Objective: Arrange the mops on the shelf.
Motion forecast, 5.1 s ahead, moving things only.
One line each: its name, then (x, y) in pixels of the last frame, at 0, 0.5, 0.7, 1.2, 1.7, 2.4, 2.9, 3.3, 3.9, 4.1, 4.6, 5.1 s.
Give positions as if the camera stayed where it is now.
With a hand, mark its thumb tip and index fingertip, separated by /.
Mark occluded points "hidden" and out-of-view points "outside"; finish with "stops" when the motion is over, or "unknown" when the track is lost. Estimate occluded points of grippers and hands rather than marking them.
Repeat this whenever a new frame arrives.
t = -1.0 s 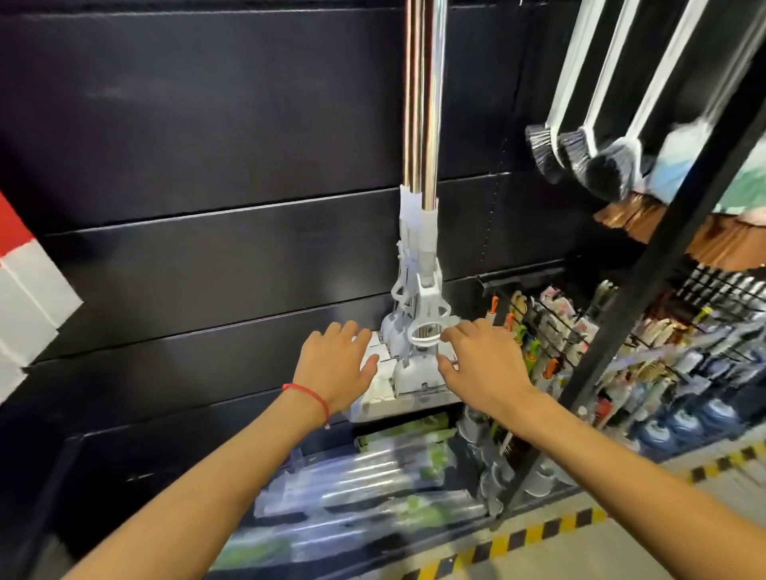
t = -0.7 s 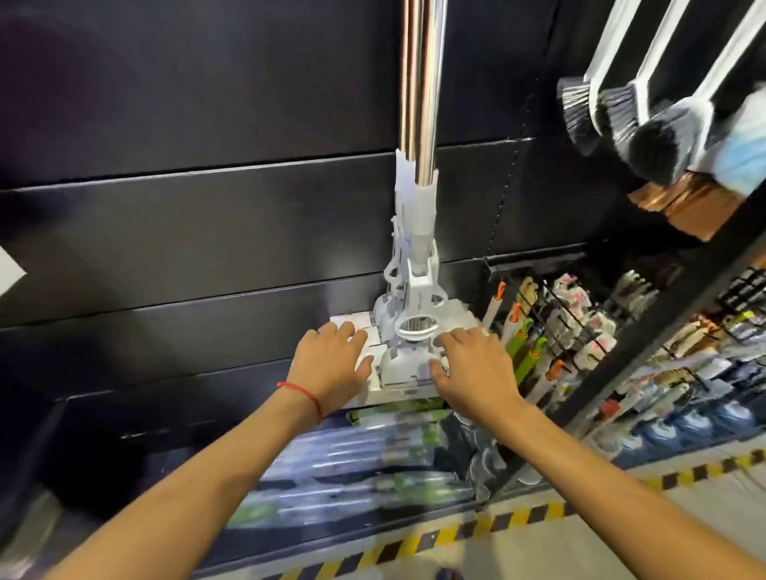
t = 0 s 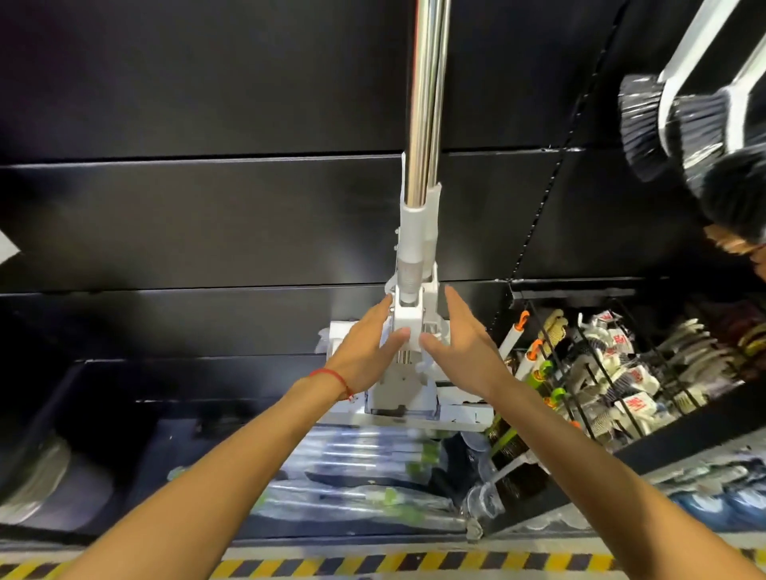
white flat mops with steel handles: (412, 254) (412, 249) (410, 251) (409, 250) (412, 246) (419, 245) (416, 235) (420, 233) (411, 237) (411, 240) (414, 246) (416, 245)
left hand: (413, 326)/(411, 290) (404, 323)/(418, 293) (400, 323)/(408, 291) (399, 321)/(403, 290) (392, 311)/(397, 295) (405, 319)/(400, 262) (400, 218)/(405, 200) (408, 209)/(425, 205) (404, 227)/(409, 211) (378, 290)/(378, 269) (389, 362)/(401, 319) (406, 376)/(409, 308)
right hand: (421, 331)/(432, 286) (422, 342)/(417, 288) (413, 346)/(412, 288) (410, 338)/(411, 280) (429, 340)/(417, 286) (422, 339)/(411, 273) (442, 210)/(440, 198) (431, 196)/(401, 203) (432, 240)/(403, 251) (421, 298)/(408, 295) (417, 343)/(423, 309) (415, 354)/(411, 302)

